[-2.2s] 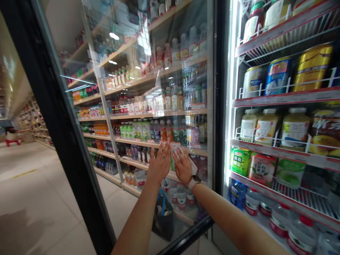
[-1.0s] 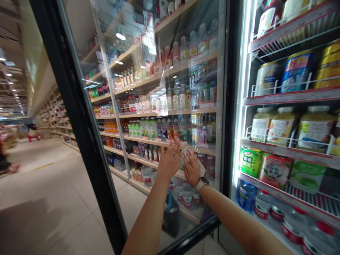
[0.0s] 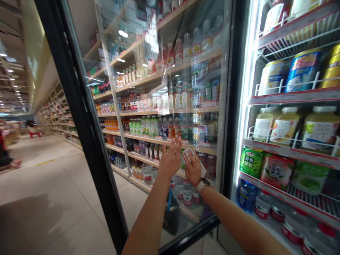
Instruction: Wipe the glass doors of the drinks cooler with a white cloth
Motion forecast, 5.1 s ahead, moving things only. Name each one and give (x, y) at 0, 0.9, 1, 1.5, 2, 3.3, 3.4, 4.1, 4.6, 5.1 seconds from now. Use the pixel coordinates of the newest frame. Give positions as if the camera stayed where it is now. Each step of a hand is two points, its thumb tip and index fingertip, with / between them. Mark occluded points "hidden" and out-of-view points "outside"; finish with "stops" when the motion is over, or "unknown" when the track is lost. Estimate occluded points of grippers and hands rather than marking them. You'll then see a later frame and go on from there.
white cloth: (195, 161) (192, 143) (192, 145) (191, 152) (192, 154) (194, 146) (193, 148) (195, 145) (195, 164) (195, 139)
right hand: (187, 165)/(183, 156) (185, 146)/(184, 134) (185, 149)/(184, 138) (184, 156)/(183, 146) (184, 157)/(182, 147) (186, 148)/(187, 135) (185, 151)/(186, 138) (188, 148)/(187, 136) (188, 169)/(187, 159) (187, 142)/(188, 130)

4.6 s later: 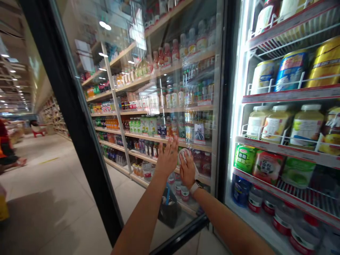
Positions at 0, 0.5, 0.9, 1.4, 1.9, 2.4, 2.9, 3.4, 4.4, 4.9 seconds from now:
white cloth: (188, 160) (187, 137) (188, 157) (187, 143) (188, 159) (188, 150) (187, 161) (187, 154) (190, 160) (194, 139)
right hand: (182, 165)/(180, 155) (180, 140)/(181, 128) (180, 161)/(179, 150) (181, 147)/(181, 136) (182, 164)/(180, 153) (181, 153)/(179, 142) (182, 165)/(179, 156) (180, 157)/(178, 146) (186, 167)/(185, 156) (189, 143)/(190, 131)

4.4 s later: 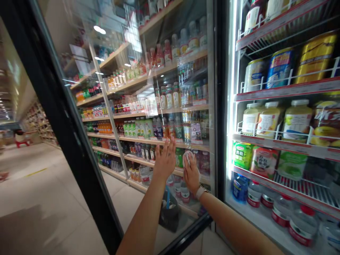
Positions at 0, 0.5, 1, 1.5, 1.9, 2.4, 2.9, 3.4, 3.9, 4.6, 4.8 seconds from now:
white cloth: (190, 161) (192, 139) (194, 155) (197, 150) (198, 135) (202, 155) (207, 135) (198, 146) (182, 166) (166, 149) (172, 174)
glass cooler door: (146, 120) (146, 120) (146, 120) (145, 121) (145, 122) (145, 121) (145, 120) (145, 121) (153, 121) (157, 120) (156, 119)
left hand: (174, 156)/(176, 142) (174, 155)/(177, 142) (174, 156)/(177, 142) (173, 154)/(176, 141) (173, 155)/(176, 141) (174, 155)/(176, 141) (173, 155)/(176, 141) (173, 155)/(176, 141) (160, 158)/(159, 143) (147, 165)/(138, 148) (147, 166)/(139, 148)
right hand: (185, 168)/(184, 158) (188, 144)/(188, 132) (190, 158)/(190, 147) (192, 156)/(193, 145) (195, 141)/(197, 129) (197, 159)/(199, 149) (203, 137)/(205, 126) (193, 150)/(196, 139) (170, 171)/(161, 164) (149, 154)/(137, 143) (154, 180)/(142, 176)

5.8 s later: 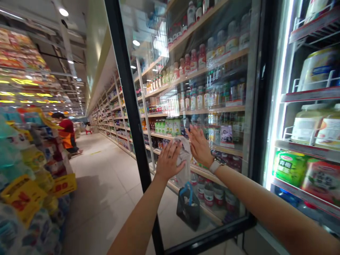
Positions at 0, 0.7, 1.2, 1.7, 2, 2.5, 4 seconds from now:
white cloth: (182, 159) (182, 158) (167, 135) (166, 170) (169, 137) (178, 169) (148, 177)
left hand: (185, 160)/(181, 144) (184, 160)/(184, 148) (169, 132)/(165, 120) (168, 170)/(165, 160) (173, 134)/(166, 123) (179, 168)/(183, 158) (140, 171)/(139, 155)

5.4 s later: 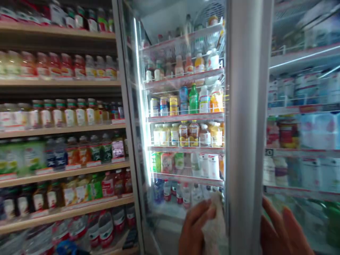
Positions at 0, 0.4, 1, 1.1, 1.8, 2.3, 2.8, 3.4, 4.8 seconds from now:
white cloth: hidden (233, 215) (202, 146) (191, 136) (181, 149) (179, 144) (186, 138) (188, 133) (181, 150)
right hand: (265, 250)/(265, 203) (246, 238)/(243, 199) (205, 155)/(197, 143) (197, 147)/(187, 138) (182, 160)/(174, 155) (182, 152)/(172, 148) (185, 147)/(179, 139) (188, 139)/(181, 130) (186, 147)/(180, 137)

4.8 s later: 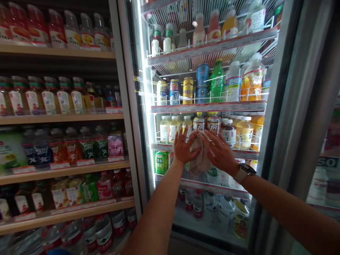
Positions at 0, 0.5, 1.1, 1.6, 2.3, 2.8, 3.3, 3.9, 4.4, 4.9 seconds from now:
white cloth: (199, 152) (199, 152) (200, 150) (190, 134) (189, 162) (194, 151) (193, 147) (189, 171) (192, 154) (188, 151)
left hand: (200, 147)/(196, 131) (197, 147)/(196, 132) (203, 148)/(202, 135) (193, 130)/(193, 118) (194, 165)/(193, 154) (200, 155)/(199, 143) (198, 151)/(197, 138) (194, 174)/(196, 163) (197, 157)/(197, 145) (191, 153)/(189, 141)
right hand: (207, 149)/(201, 135) (209, 144)/(204, 131) (209, 144)/(204, 131) (209, 144)/(205, 129) (204, 159)/(206, 145) stops

